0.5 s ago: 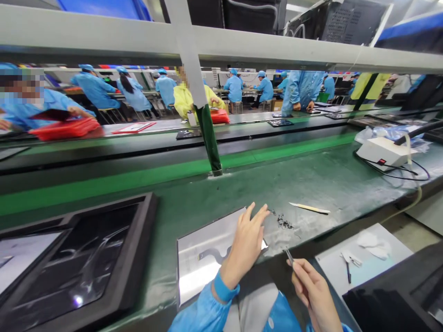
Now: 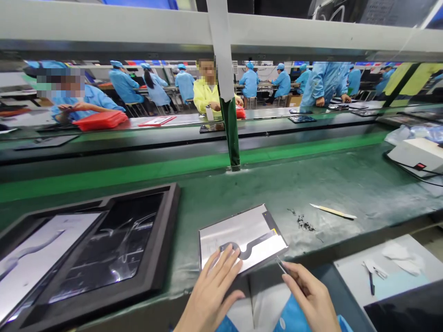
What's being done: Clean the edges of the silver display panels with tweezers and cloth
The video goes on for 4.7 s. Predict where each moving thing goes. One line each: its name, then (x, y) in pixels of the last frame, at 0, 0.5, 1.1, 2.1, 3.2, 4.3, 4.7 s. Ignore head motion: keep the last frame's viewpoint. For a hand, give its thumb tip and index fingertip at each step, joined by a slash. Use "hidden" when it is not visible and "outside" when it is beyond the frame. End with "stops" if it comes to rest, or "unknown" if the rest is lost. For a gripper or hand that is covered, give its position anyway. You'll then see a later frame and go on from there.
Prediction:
silver display panel with flex cable: (242, 242) (240, 246) (240, 246) (241, 248) (240, 248) (240, 252) (240, 245)
metal tweezers: (284, 269) (299, 266) (313, 263) (284, 283) (277, 276) (289, 276) (275, 289)
left hand: (242, 287)/(245, 264) (282, 240)/(282, 251) (273, 233)/(278, 219) (230, 287)/(246, 267) (228, 289)/(245, 268) (241, 283)/(263, 266) (237, 276)/(244, 255)
right hand: (282, 277)/(280, 267) (295, 271)/(293, 261) (314, 271)/(311, 260) (282, 286)/(278, 285) (281, 281)/(278, 288) (284, 277)/(281, 273) (277, 272)/(261, 272)

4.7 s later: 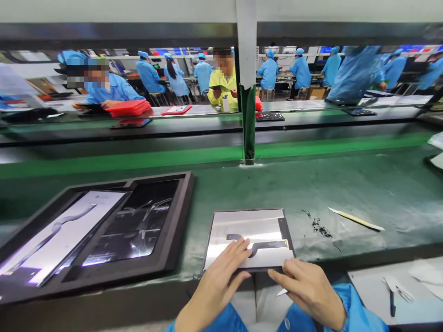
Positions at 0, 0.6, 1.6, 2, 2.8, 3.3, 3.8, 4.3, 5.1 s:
metal tweezers: (284, 291) (277, 294) (273, 299) (272, 300) (271, 300) (270, 301) (270, 303) (272, 301) (290, 282)
left hand: (245, 271)/(253, 251) (248, 271)/(253, 245) (248, 272)/(251, 242) (248, 271)/(250, 242) (248, 271)/(249, 243) (247, 271)/(249, 243) (248, 271)/(249, 242) (247, 271)/(249, 243) (257, 273)/(256, 247)
right hand: (287, 274)/(270, 271) (276, 279)/(266, 270) (280, 284)/(267, 271) (281, 284)/(266, 271) (279, 286)/(266, 271) (281, 288)/(266, 272) (280, 286)/(265, 272) (280, 284)/(267, 271) (295, 288)/(291, 296)

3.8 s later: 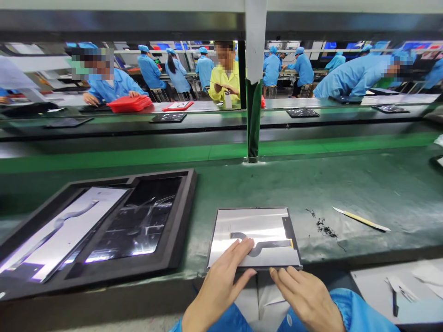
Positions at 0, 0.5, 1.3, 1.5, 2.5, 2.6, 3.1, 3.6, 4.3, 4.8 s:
silver display panel with flex cable: (254, 238) (254, 238) (257, 245) stops
metal tweezers: (276, 302) (277, 300) (294, 281) (295, 281) (290, 280) (290, 281) (291, 279) (292, 281) (293, 282) (297, 283)
left hand: (252, 269)/(253, 241) (251, 269)/(253, 241) (261, 272)/(261, 246) (266, 272)/(267, 248) (267, 272)/(269, 250) (267, 271)/(270, 250) (266, 271)/(268, 249) (266, 272)/(265, 246) stops
right hand: (285, 285)/(270, 271) (286, 284)/(271, 270) (300, 287)/(295, 294) (299, 290)/(294, 293) (289, 286)/(289, 298) (289, 286)/(290, 298) (292, 275)/(287, 291) (293, 275)/(286, 290) (293, 275)/(289, 291) (299, 275)/(291, 289)

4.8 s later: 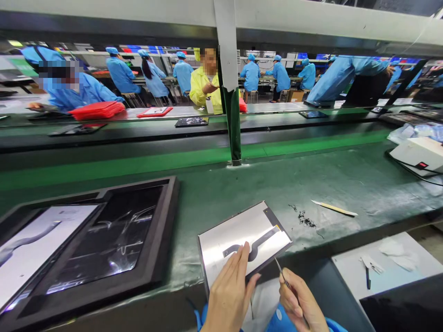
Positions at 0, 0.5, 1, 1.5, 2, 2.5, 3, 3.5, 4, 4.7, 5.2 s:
metal tweezers: (284, 275) (290, 268) (284, 270) (280, 276) (279, 277) (276, 273) (281, 272) (289, 267) (298, 262) (308, 256) (314, 255)
right hand: (284, 267)/(279, 283) (292, 264)/(287, 280) (286, 273)/(285, 284) (277, 281)/(276, 284) (276, 280)/(276, 286) (277, 270)/(274, 286) (282, 266)/(279, 284) (289, 261)/(288, 280) (299, 258)/(295, 273) (306, 254)/(305, 266) (312, 251)/(309, 263)

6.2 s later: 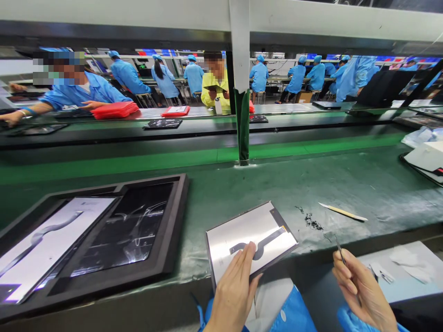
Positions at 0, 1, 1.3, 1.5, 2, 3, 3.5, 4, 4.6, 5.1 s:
metal tweezers: (341, 254) (365, 242) (393, 245) (358, 246) (332, 250) (342, 255) (292, 277) (289, 288) (286, 283) (284, 281)
left hand: (254, 270)/(255, 245) (254, 269)/(255, 245) (255, 270)/(256, 245) (255, 269)/(256, 245) (294, 237)/(299, 241) (300, 206)/(303, 211) (240, 279)/(242, 263) (248, 286)/(261, 271) stops
right hand: (336, 248)/(336, 262) (357, 240)/(368, 258) (387, 239)/(393, 259) (357, 246)/(355, 256) (324, 245)/(319, 247) (343, 260)/(337, 262) (297, 285)/(291, 280) (290, 291)/(286, 294) (289, 285)/(282, 288) (289, 284)/(285, 293)

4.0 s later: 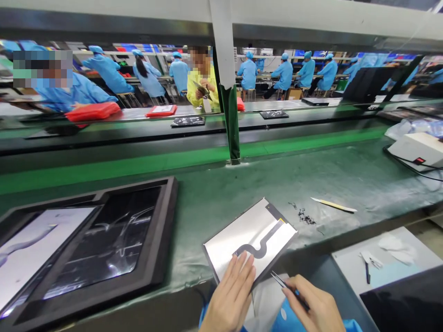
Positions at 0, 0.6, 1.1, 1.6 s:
metal tweezers: (284, 285) (282, 280) (280, 278) (276, 279)
right hand: (286, 288)/(283, 292) (284, 282)/(278, 285) (285, 281)/(281, 290) (278, 279)/(282, 294)

